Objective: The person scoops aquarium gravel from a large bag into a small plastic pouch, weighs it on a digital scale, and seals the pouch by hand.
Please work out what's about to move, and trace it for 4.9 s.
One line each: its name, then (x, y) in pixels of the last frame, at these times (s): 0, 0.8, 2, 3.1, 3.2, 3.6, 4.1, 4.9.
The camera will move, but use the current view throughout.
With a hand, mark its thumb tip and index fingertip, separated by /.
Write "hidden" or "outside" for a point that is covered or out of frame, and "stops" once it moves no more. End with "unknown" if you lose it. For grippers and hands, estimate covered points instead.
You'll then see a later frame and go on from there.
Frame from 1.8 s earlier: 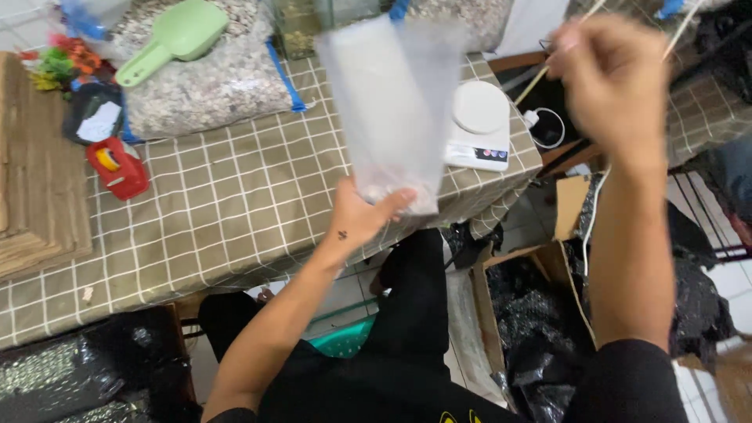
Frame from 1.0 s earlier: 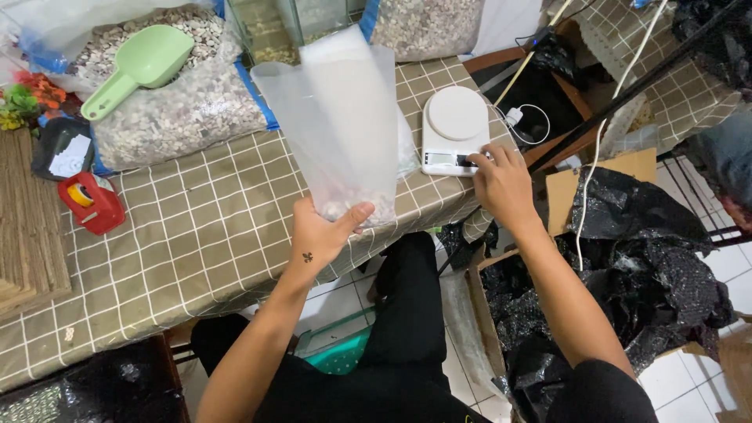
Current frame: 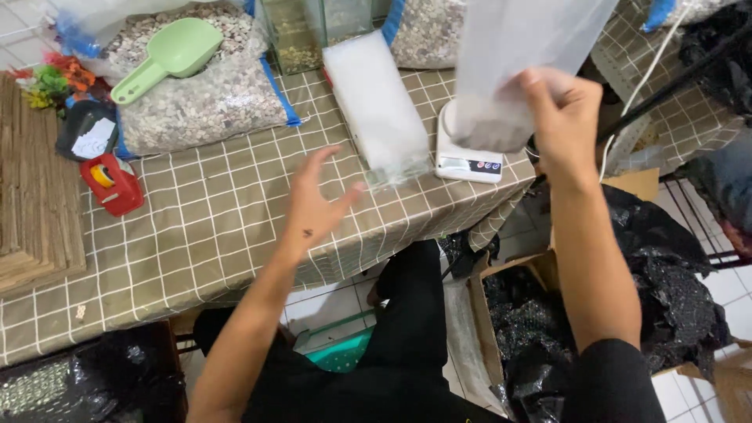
small translucent plastic pouch of gravel: (511, 68) (499, 64) (500, 59) (199, 100) (184, 90) (187, 75) (165, 14) (166, 9)
left hand: (362, 184)/(340, 148) (290, 180)/(283, 170) (290, 182)/(282, 174) (222, 133)/(232, 146) (201, 103)/(221, 122) (193, 70)/(197, 81) outside outside/(166, 5)
right hand: (522, 70)/(504, 88) (506, 73)/(501, 66) (483, 93)/(486, 95) (275, 152)/(266, 165) (274, 174)/(269, 169) (274, 180)/(268, 170) stops

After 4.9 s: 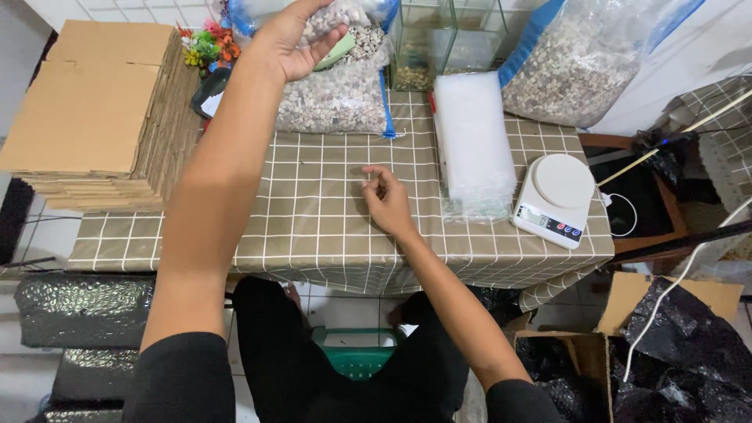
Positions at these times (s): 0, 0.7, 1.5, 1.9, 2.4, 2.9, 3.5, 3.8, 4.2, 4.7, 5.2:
small translucent plastic pouch of gravel: (333, 14) (313, 19) (331, 22) (369, 119) (420, 169) (631, 156) (656, 143) (633, 145) (628, 157) (628, 157) (613, 118)
left hand: outside/(331, 10) outside/(329, 2) (329, 11)/(340, 24) (387, 168)/(378, 161) (412, 229)/(404, 214) (387, 182)/(392, 168) (376, 186)/(376, 175) (375, 185)/(376, 174) (374, 185)/(374, 174) (374, 184)/(373, 174) (394, 197)/(385, 156)
right hand: (365, 184)/(363, 172) (367, 183)/(363, 170) (356, 196)/(348, 193) (435, 125)/(374, 137) (430, 140)/(429, 143) (702, 109)/(683, 106) (713, 116)/(685, 122) (674, 123)/(659, 113) (651, 153)/(668, 126) (610, 164)/(620, 151) (591, 133)/(585, 155)

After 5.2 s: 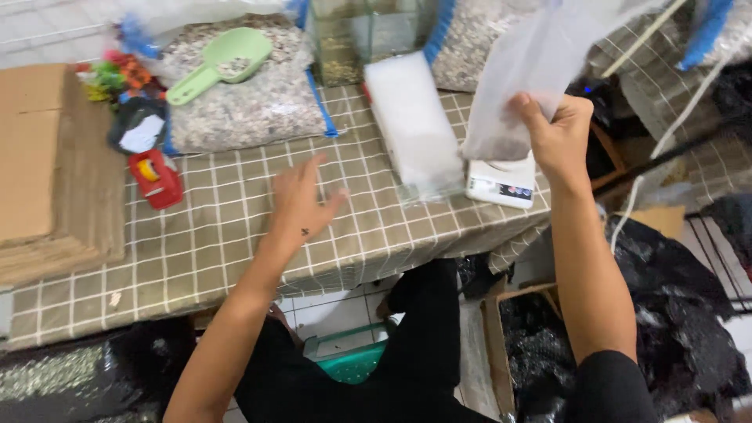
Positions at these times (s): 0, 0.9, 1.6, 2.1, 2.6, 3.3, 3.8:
small translucent plastic pouch of gravel: (529, 76) (240, 68) (237, 53) (241, 44) (235, 27) (339, 134) (409, 198)
left hand: (344, 194)/(326, 156) (258, 82)/(268, 90) (227, 40)/(242, 50) (235, 48)/(249, 60) (216, 19)/(242, 26) (341, 202)/(335, 209) (386, 206)/(386, 187)
right hand: (513, 95)/(512, 117) (320, 181)/(309, 179) (313, 184)/(308, 179) (311, 187)/(309, 181) (311, 187)/(309, 180) (372, 116)/(328, 126) (410, 161)/(380, 169)

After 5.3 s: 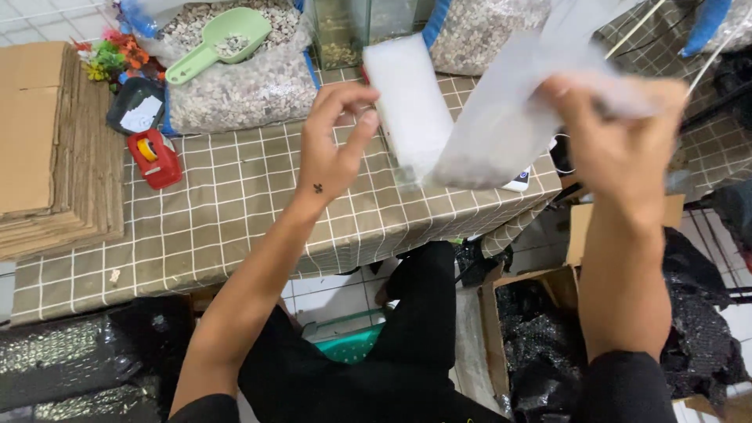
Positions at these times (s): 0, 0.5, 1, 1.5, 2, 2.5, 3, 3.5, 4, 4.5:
small translucent plastic pouch of gravel: (511, 118) (549, 57) (545, 67) (543, 74) (540, 76) (543, 72) (526, 58) (348, 164) (299, 202) (300, 203)
left hand: (372, 115)/(377, 100) (304, 158)/(309, 155) (306, 159)/(309, 156) (325, 163)/(312, 139) (357, 195)/(339, 161) (354, 195)/(337, 161) (348, 227)/(337, 181) (360, 238)/(345, 192) (269, 232)/(259, 210) (269, 189)/(269, 194)
right hand: (562, 77)/(547, 93) (582, 24)/(570, 42) (572, 44)/(558, 63) (554, 69)/(555, 65) (572, 77)/(592, 50) (560, 86)/(588, 47) (539, 61)/(531, 80) (362, 128)/(351, 171) (340, 163)/(336, 208) (331, 157)/(346, 195)

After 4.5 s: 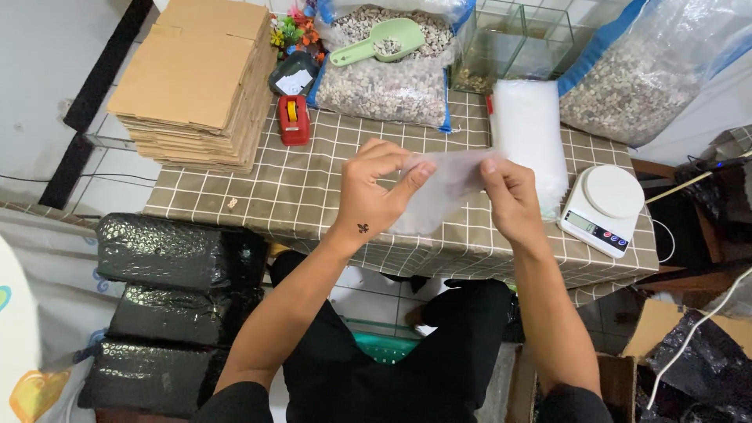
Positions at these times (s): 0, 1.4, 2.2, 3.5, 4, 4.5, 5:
small translucent plastic pouch of gravel: (444, 188) (467, 155) (525, 85) (494, 118) (477, 125) (460, 120) (458, 219)
left hand: (433, 166)/(427, 171) (446, 167)/(436, 178) (509, 80)/(462, 124) (467, 110)/(464, 128) (433, 187)/(432, 202) (410, 175)/(413, 205) (414, 194)/(399, 224)
right hand: (481, 158)/(481, 196) (510, 134)/(503, 147) (400, 206)/(385, 195) (480, 186)/(463, 204) (506, 183)/(486, 190) (490, 190)/(473, 205) (517, 214)/(490, 218)

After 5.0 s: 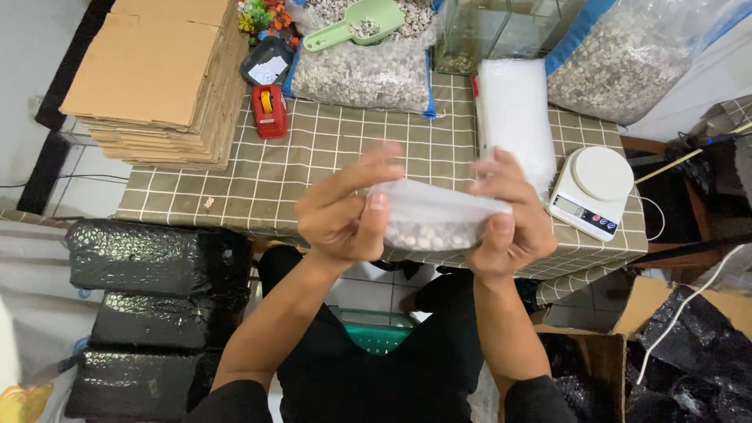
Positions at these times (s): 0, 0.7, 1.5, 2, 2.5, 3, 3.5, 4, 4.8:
small translucent plastic pouch of gravel: (437, 219) (428, 206) (426, 219) (429, 235) (438, 236) (439, 231) (428, 236) (418, 232) (417, 239)
left hand: (388, 195)/(376, 225) (436, 213)/(428, 195) (414, 228)/(404, 197) (400, 208)/(415, 194) (398, 200)/(390, 175) (417, 240)/(406, 192) (399, 197)/(407, 206) (411, 245)/(401, 197) (406, 229)/(401, 207)
right hand: (499, 213)/(471, 215) (475, 157)/(469, 177) (437, 209)/(435, 199) (439, 234)/(437, 208) (443, 234)/(448, 214) (438, 223)/(448, 209) (425, 232)/(433, 211) (441, 216)/(432, 203) (423, 248)/(428, 222)

